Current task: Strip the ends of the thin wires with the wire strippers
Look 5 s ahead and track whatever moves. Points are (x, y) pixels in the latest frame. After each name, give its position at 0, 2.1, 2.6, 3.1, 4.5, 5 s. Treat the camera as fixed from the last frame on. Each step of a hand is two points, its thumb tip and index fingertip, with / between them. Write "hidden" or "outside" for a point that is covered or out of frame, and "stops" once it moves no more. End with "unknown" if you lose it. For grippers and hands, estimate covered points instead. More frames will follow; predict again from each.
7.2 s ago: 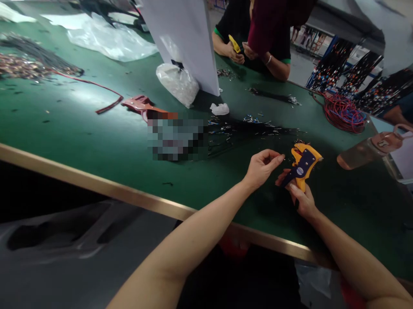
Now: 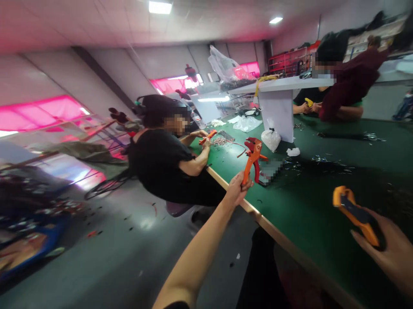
yellow and navy wire stripper: (354, 212) (342, 215) stops
orange and red wire stripper: (252, 158) (371, 197) (383, 204) (391, 210) (233, 164) (234, 165)
left hand: (244, 166)/(245, 180) (342, 214)/(344, 222) (346, 215)/(338, 234) (363, 238)/(365, 243) (237, 165)/(233, 166) unknown
right hand: (352, 233)/(359, 213) (348, 215)/(355, 211) (358, 220)/(347, 215) (364, 220)/(356, 228) (318, 252)/(310, 250) unknown

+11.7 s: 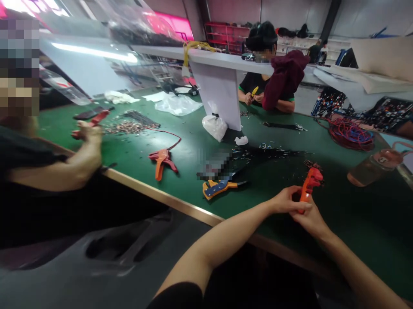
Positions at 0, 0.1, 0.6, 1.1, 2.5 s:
orange and red wire stripper: (309, 186) (297, 181) (272, 164) (276, 166) (280, 165)
left hand: (313, 206)/(310, 195) (305, 196)/(303, 189) (281, 171)/(280, 164) (285, 180)/(283, 165) (289, 176)/(280, 170)
right hand: (289, 207)/(293, 188) (289, 206)/(292, 183) (287, 161)/(283, 157) (291, 161)/(290, 162) (309, 184)/(309, 187)

